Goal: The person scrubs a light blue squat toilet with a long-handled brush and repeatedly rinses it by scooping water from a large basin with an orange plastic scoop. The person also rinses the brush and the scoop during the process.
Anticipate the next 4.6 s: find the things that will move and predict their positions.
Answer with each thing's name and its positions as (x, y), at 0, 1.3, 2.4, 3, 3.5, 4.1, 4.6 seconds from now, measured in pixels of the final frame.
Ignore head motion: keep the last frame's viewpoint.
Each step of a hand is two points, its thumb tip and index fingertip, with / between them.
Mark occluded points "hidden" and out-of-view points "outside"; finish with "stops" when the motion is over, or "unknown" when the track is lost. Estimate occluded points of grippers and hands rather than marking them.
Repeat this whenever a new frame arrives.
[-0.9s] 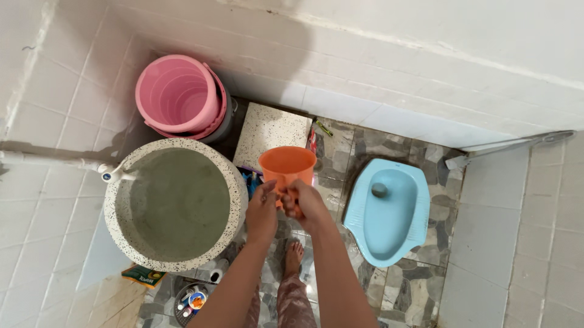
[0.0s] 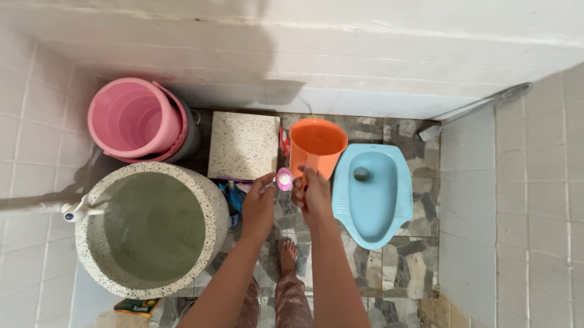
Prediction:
orange plastic scoop: (317, 149) (306, 142) (393, 178) (296, 167) (149, 213) (175, 234) (157, 200)
left hand: (272, 188)/(275, 176) (264, 188)/(267, 179) (313, 203)/(315, 191) (286, 210)/(293, 204) (169, 264)/(169, 251) (162, 280)/(158, 268) (183, 256)/(189, 252)
right hand: (309, 168)/(301, 169) (289, 149)/(290, 151) (343, 188)/(358, 182) (286, 225)/(295, 207) (184, 263)/(179, 239) (187, 256)/(196, 251) (176, 245)/(185, 253)

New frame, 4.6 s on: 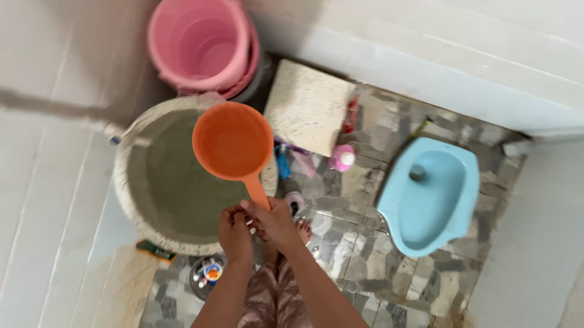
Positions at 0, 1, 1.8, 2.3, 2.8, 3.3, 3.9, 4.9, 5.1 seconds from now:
orange plastic scoop: (234, 143) (514, 199) (442, 205) (526, 187) (545, 289) (443, 238) (409, 256) (404, 170) (324, 139)
left hand: (239, 211)/(245, 208) (400, 212)/(404, 209) (391, 231)/(388, 219) (442, 224)/(441, 214) (458, 257)/(458, 244) (429, 245)/(424, 233) (424, 234)/(418, 219) (346, 208)/(347, 206) (302, 199)/(305, 196)
right hand: (247, 202)/(252, 212) (497, 212)/(488, 222) (446, 221)/(437, 221) (539, 204)/(533, 199) (516, 310)/(494, 302) (429, 250)/(419, 253) (398, 236)/(396, 235) (360, 225)/(377, 206) (316, 212)/(323, 187)

